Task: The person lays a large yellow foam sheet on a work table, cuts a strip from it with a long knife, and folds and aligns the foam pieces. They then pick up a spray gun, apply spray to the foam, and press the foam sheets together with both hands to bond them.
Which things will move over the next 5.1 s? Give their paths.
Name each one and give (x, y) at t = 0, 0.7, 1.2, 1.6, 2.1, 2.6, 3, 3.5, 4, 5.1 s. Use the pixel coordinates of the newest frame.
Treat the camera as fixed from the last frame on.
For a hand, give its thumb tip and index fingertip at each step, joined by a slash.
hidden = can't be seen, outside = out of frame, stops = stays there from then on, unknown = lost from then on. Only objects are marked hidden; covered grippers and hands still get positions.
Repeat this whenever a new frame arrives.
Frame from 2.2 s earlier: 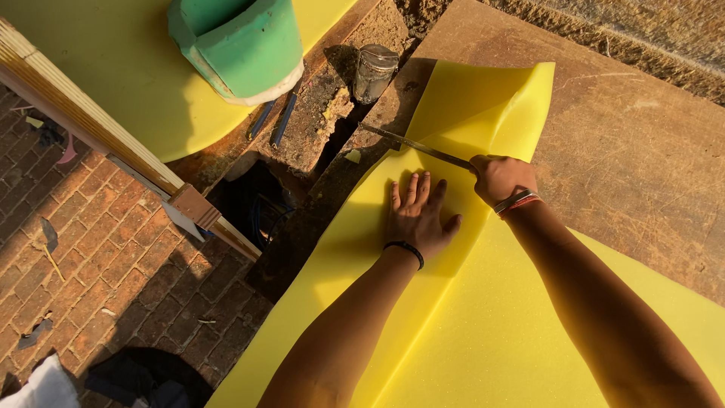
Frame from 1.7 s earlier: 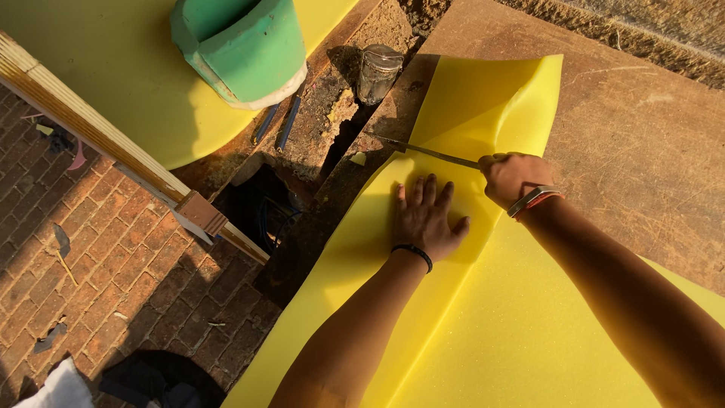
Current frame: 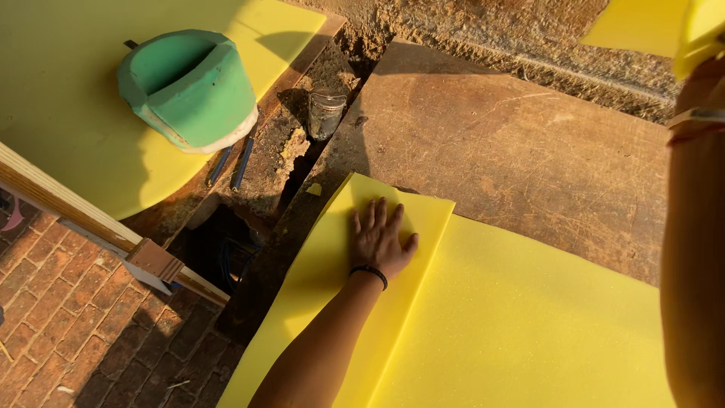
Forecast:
long steel knife: hidden (490, 150) (365, 349) (356, 373) (351, 390) outside outside outside outside outside
irregular yellow foam offcut: (663, 28) (434, 179) (206, 284) outside hidden hidden hidden hidden hidden outside
rectangular yellow foam strip: (368, 289) (368, 289) (368, 289) (368, 289) (351, 307) outside outside outside outside outside
large yellow foam sheet: (532, 329) (532, 329) (532, 329) (532, 329) (532, 329) outside outside outside outside outside
left hand: (414, 236)/(396, 202) (361, 206)/(392, 199) outside outside outside (260, 399)/(246, 361) outside outside outside outside
right hand: (694, 39)/(688, 39) (459, 254)/(454, 258) (384, 402)/(378, 390) outside/(363, 399) (332, 392)/(351, 387) outside outside outside outside outside

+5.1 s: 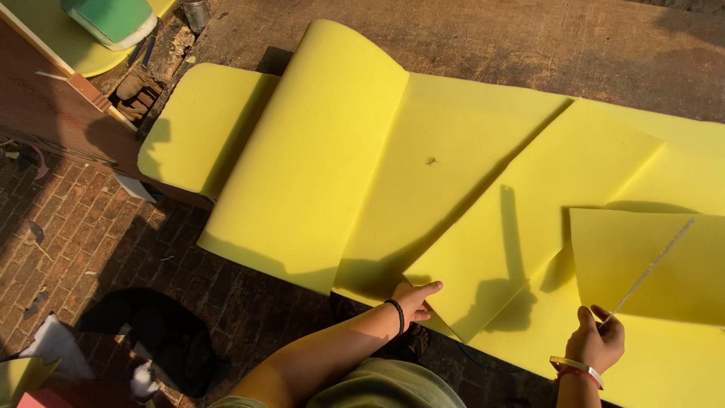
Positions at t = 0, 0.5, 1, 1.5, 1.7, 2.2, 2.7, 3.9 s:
long steel knife: (652, 267) (572, 233) (566, 260) (566, 260) (566, 260) (566, 260) (566, 260) hidden
rectangular yellow foam strip: (657, 266) (595, 254) (595, 254) (595, 254) (595, 254) (595, 254) (595, 254) hidden
rectangular yellow foam strip: (532, 215) (442, 198) (324, 161) (324, 174) (328, 168) (333, 155) (335, 151) (260, 126)
left hand: (441, 284)/(437, 291) (343, 212)/(335, 202) (258, 251)/(262, 237) (299, 226)/(291, 209) (306, 210)/(297, 208) (295, 204)/(293, 208) (290, 204)/(287, 209) (274, 198)/(271, 193)
right hand: (585, 311)/(599, 313) (521, 252)/(529, 250) (388, 159)/(399, 149) (376, 177)/(399, 160) (376, 176)/(399, 159) (369, 179)/(385, 177) (361, 179)/(381, 171) (268, 168)/(274, 153)

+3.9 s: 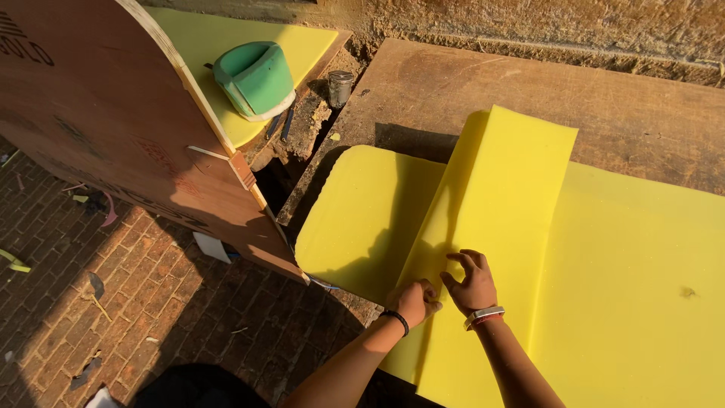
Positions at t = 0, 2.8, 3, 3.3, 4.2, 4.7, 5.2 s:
rectangular yellow foam strip: (504, 249) hidden hidden hidden hidden (496, 270) (496, 270)
metal spray gun with blue hose: (339, 90) (345, 97) (343, 98) (345, 100) (326, 76) (334, 180) outside
left hand: (439, 304)/(431, 296) (338, 119)/(358, 91) (337, 121)/(357, 93) (333, 119)/(360, 93) (313, 164)/(306, 174) (327, 271)/(328, 281) (433, 376)/(443, 345)

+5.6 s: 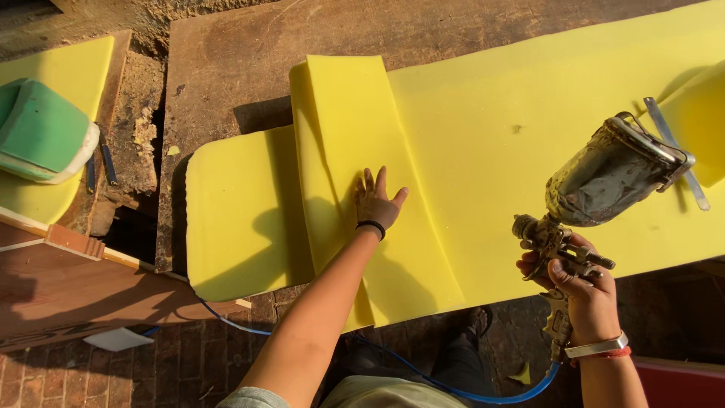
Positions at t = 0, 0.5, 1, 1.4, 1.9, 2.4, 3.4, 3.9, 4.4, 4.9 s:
rectangular yellow foam strip: (379, 187) (356, 172) (343, 202) (334, 204) (325, 202) (339, 199) (341, 197) (336, 205) stops
metal spray gun with blue hose: (595, 190) (479, 125) (455, 110) (464, 88) (445, 93) (436, 63) (448, 30) (438, 59) (437, 80) (443, 72)
left hand: (405, 192)/(380, 168) (401, 194)/(354, 165) (351, 150)/(325, 135) (323, 123)/(300, 121) (287, 143)/(269, 135) (353, 134)/(329, 117) (355, 137)/(333, 117) (343, 147)/(326, 133) (357, 169)/(335, 148) (355, 171)/(333, 150)
right hand: (553, 262)/(554, 233) (484, 179)/(476, 162) (457, 161)/(448, 151) (459, 137)/(450, 129) (441, 142)/(432, 136) (430, 111)/(423, 108) (429, 79)/(427, 76) (434, 112)/(428, 109) (439, 127)/(432, 117) (439, 125)/(432, 115)

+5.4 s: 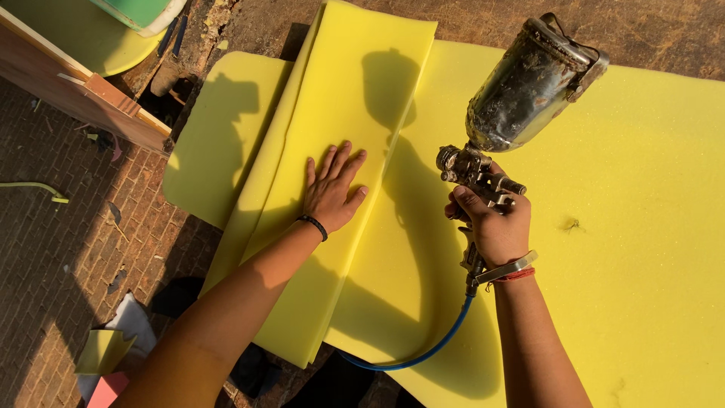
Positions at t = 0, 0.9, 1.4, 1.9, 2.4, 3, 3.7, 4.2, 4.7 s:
rectangular yellow foam strip: (338, 181) (334, 169) (325, 173) (324, 177) (316, 179) (321, 187) (326, 189) (323, 194) (324, 195)
metal spray gun with blue hose: (515, 108) (476, 185) (476, 193) (469, 221) (445, 260) (451, 308) (405, 367) (387, 397) (388, 393)
left hand: (362, 189)/(360, 152) (350, 216)/(349, 189) (349, 216)/(349, 186) (335, 237)/(337, 208) (334, 241)/(339, 205) (340, 259)/(350, 225) (341, 272)/(356, 222) (344, 270)/(357, 218) (344, 268)/(357, 216)
right hand: (460, 196)/(470, 169) (446, 249)/(450, 220) (437, 258)/(446, 226) (427, 283)/(436, 253) (417, 304)/(424, 272) (408, 337)/(422, 308) (383, 380)/(399, 343) outside/(384, 374) (372, 403)/(387, 368)

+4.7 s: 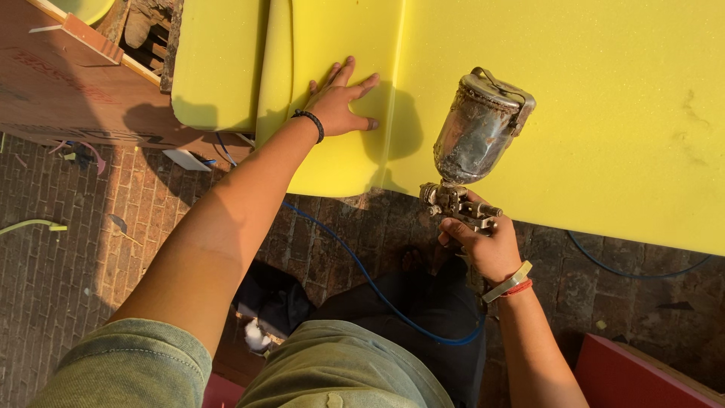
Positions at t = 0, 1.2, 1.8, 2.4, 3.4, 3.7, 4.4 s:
rectangular yellow foam strip: (342, 48) outside outside outside outside (390, 54) outside
large yellow foam sheet: (634, 68) (634, 68) (634, 68) (634, 68) (634, 68) (634, 68) (610, 65)
metal spray gun with blue hose: (473, 147) outside outside outside outside stops
left hand: (378, 130)/(377, 78) (237, 108)/(223, 79) (129, 81)/(143, 104) (146, 72)/(157, 75) (260, 132)/(284, 125) (366, 91)/(361, 91) outside
right hand: (446, 218)/(450, 189) (225, 13)/outside outside outside (353, 256)/(356, 249) (355, 218)/(363, 208) (276, 163)/(253, 141)

